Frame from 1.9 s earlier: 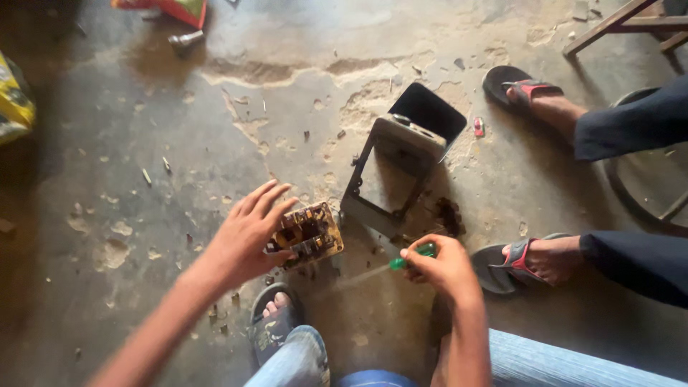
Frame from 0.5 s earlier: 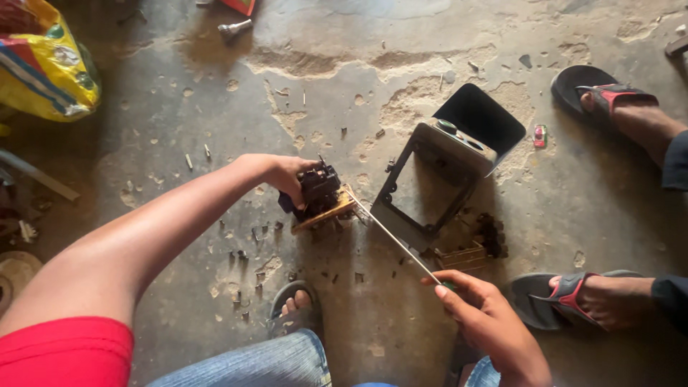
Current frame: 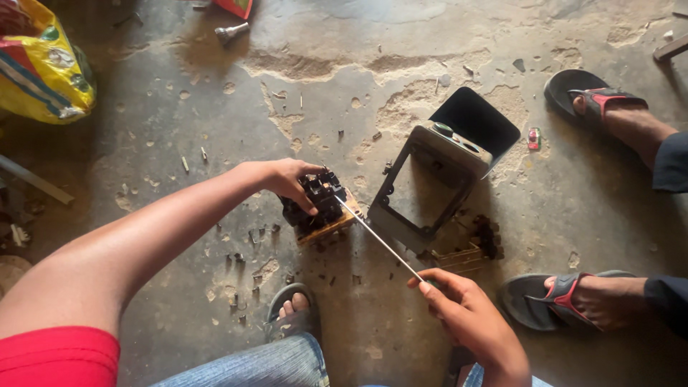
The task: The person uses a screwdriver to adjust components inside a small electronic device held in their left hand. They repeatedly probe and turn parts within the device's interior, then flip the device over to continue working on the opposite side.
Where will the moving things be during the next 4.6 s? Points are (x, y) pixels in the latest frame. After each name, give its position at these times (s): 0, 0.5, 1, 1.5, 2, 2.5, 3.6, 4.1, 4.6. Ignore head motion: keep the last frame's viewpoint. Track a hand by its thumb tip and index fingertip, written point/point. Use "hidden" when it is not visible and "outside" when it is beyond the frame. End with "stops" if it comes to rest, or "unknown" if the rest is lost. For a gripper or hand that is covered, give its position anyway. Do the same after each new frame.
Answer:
green-handled screwdriver: (393, 254) (393, 252) (401, 254) (405, 267) (374, 276) (372, 269) (406, 240) (399, 255) (411, 247)
black switch mechanism on tan base plate: (319, 205) (321, 207) (324, 209) (332, 214) stops
left hand: (309, 215)/(323, 170) (311, 216)/(326, 172) (317, 217)/(327, 173) (329, 222)/(335, 175) (327, 221)/(334, 175) (325, 223)/(334, 175) (332, 218)/(333, 177) (333, 219)/(340, 177) (333, 220)/(335, 172)
right hand: (420, 285)/(411, 290) (418, 289)/(411, 286) (430, 280)/(415, 295) (413, 305)/(399, 304) (391, 314)/(384, 316) (387, 303)/(380, 286) (452, 288)/(419, 240) (415, 288)/(410, 269) (430, 268)/(432, 268)

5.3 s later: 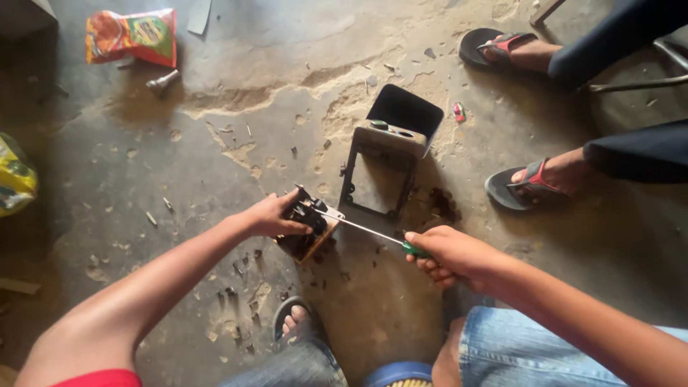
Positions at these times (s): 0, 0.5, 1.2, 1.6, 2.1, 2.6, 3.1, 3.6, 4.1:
left hand: (306, 233)/(300, 188) (304, 232)/(295, 188) (303, 232)/(285, 175) (299, 232)/(280, 175) (299, 233)/(294, 172) (303, 233)/(298, 174) stops
right hand: (408, 243)/(415, 261) (399, 243)/(406, 267) (403, 243)/(395, 251) (400, 252)/(406, 225) (408, 250)/(399, 239) (407, 237)/(393, 239) (400, 245)/(428, 244) (403, 270)/(398, 262) (406, 239)/(412, 229)

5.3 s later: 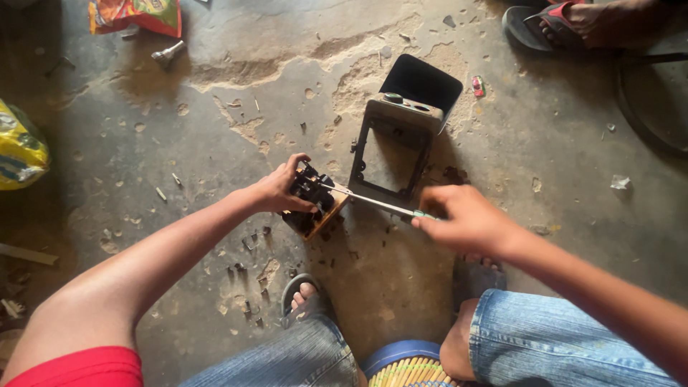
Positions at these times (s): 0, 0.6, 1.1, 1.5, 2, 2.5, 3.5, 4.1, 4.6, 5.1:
green-handled screwdriver: (387, 205) (387, 207) (392, 206) (391, 210) (392, 201) (404, 198) (360, 187) (354, 181) (303, 176) (389, 213)
left hand: (312, 211)/(307, 157) (312, 210)/(306, 154) (313, 213)/(311, 158) (312, 213)/(309, 157) (320, 214)/(317, 159) (320, 216)/(321, 158) (325, 211)/(326, 152) (324, 217)/(308, 138) (322, 211)/(299, 136) (312, 209)/(307, 162)
right hand: (427, 225)/(433, 222) (414, 218)/(428, 225) (418, 218)/(432, 219) (415, 233)/(428, 204) (441, 222)/(421, 187) (460, 213)/(463, 201) (350, 184)/(353, 179) (346, 189)/(337, 173) (342, 194)/(340, 185) (378, 226)/(374, 227)

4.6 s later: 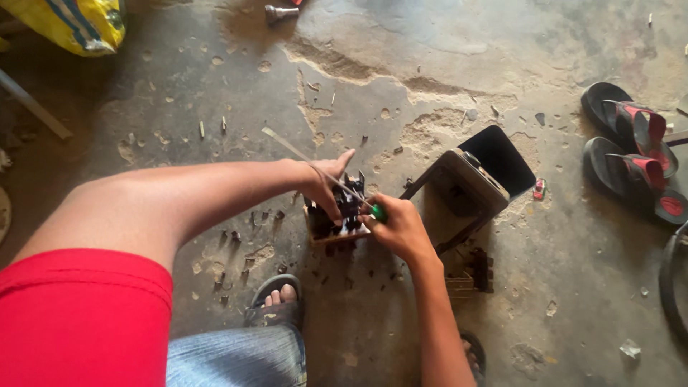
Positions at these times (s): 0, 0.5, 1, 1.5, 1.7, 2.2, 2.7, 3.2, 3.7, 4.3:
green-handled screwdriver: (338, 183) (398, 259) (439, 245) (393, 285) (384, 290) (372, 294) (371, 303) (370, 302) (367, 301) (373, 296)
left hand: (335, 223)/(349, 145) (326, 217)/(342, 171) (335, 206)/(325, 175) (339, 223)/(338, 203) (335, 222)/(331, 206) (336, 219)/(328, 195) (334, 219)/(329, 202) (336, 221)/(325, 193) (334, 224)/(326, 202) (329, 227)/(326, 206)
right hand: (364, 219)/(366, 209) (382, 266)/(376, 264) (463, 282)/(465, 284) (401, 328)/(392, 331) (398, 330)/(388, 340) (385, 333)/(372, 341) (392, 332)/(369, 347) (390, 331)/(369, 337) (385, 332)/(370, 346) (389, 333)/(383, 356)

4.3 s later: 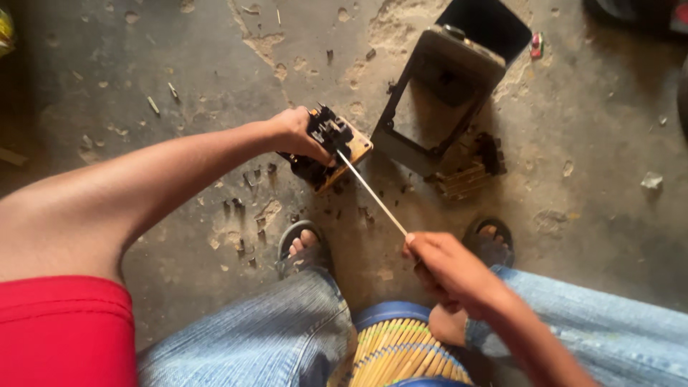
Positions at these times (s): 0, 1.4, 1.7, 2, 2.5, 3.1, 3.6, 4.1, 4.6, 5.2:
green-handled screwdriver: (389, 214) (403, 188) (406, 183) (407, 181) (409, 183) (407, 186) (402, 194) (404, 189) stops
right hand: (414, 242)/(414, 264) (430, 225)/(418, 191) (434, 210)/(434, 184) (434, 198)/(420, 170) (432, 190)/(442, 201) (433, 204)/(445, 203) (425, 214)/(428, 206) (441, 203)/(448, 210) (430, 207)/(446, 190) (432, 213)/(452, 225)

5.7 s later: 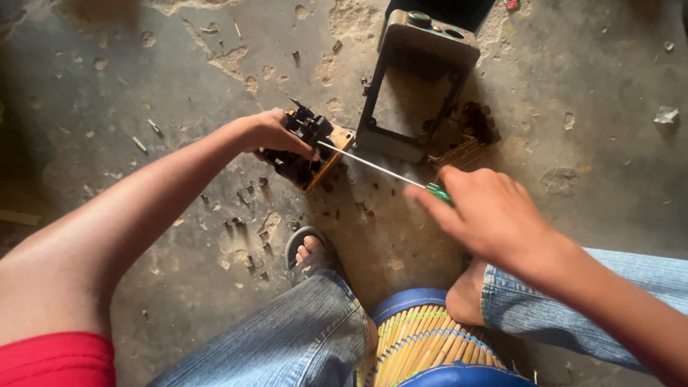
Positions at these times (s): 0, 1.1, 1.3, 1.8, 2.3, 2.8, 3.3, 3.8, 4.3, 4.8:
green-handled screwdriver: (396, 175) (396, 172) (397, 170) (398, 167) (397, 177) (398, 179) (399, 192) (391, 199) (391, 196) (397, 189)
right hand: (418, 197)/(451, 192) (424, 187)/(430, 185) (423, 193)/(434, 180) (427, 191)/(433, 155) (425, 202)/(441, 178) (427, 204)/(446, 189) (417, 207)/(440, 202) (417, 221)/(430, 214) (422, 222)/(435, 222) (414, 227)/(431, 226)

